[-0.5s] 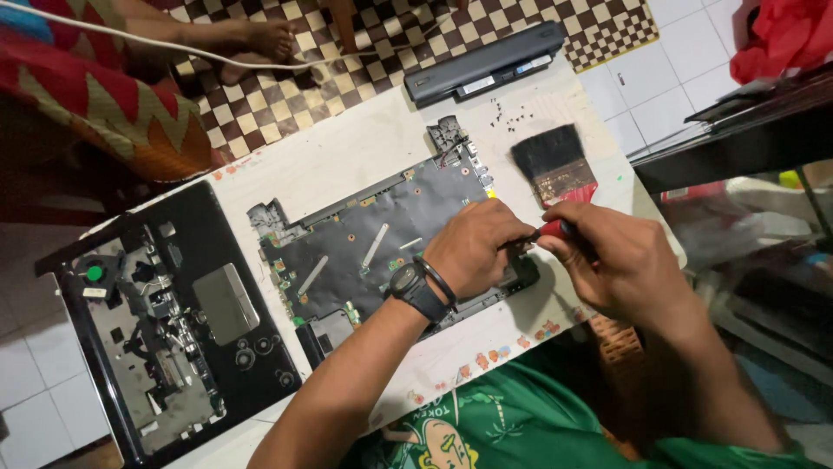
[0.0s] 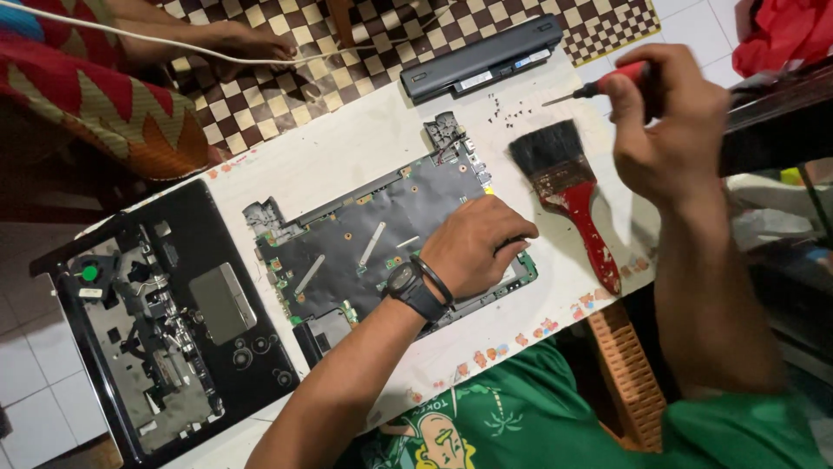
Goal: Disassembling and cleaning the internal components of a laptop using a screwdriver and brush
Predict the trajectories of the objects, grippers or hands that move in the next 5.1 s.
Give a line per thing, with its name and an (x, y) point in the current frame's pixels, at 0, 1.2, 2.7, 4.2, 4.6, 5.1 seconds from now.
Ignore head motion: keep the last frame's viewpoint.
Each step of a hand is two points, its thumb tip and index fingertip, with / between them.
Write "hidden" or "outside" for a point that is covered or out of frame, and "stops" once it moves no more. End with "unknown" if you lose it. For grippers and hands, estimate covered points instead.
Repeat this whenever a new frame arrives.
red and black screwdriver: (609, 83) (645, 180) (594, 232) (570, 262) (564, 283) (532, 281)
left hand: (527, 241)/(533, 237) (524, 218)/(511, 183) (480, 242)/(487, 237) (492, 285)/(487, 251) (488, 289)/(496, 277) (487, 288)/(494, 276)
right hand: (617, 72)/(622, 71) (692, 170)/(681, 160) (642, 237)/(640, 209) (595, 272)/(604, 241) (576, 289)/(576, 270) (535, 298)/(542, 265)

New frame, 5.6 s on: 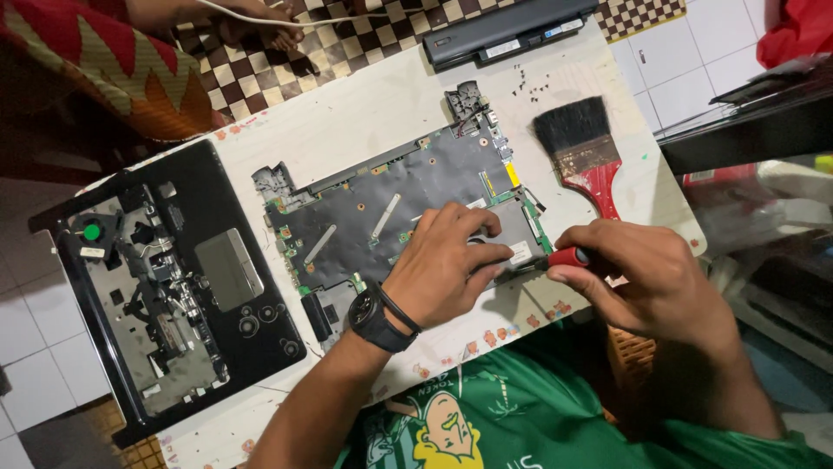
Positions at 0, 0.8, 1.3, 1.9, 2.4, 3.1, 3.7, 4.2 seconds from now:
red and black screwdriver: (556, 259) (548, 281) (544, 279) hidden hidden hidden (542, 286) (551, 282)
left hand: (504, 270)/(509, 256) (527, 271)/(544, 267) (527, 275)/(545, 258) (508, 277)/(531, 277) (518, 280)/(535, 280) (513, 281)/(537, 278) (505, 278)/(546, 272) (513, 278)/(538, 273)
right hand: (553, 281)/(564, 247) (541, 312)/(595, 296) (534, 310)/(599, 290) (556, 299)/(545, 278) (535, 310)/(538, 290) (536, 319)/(520, 287) (539, 311)/(542, 282) (545, 303)/(541, 277)

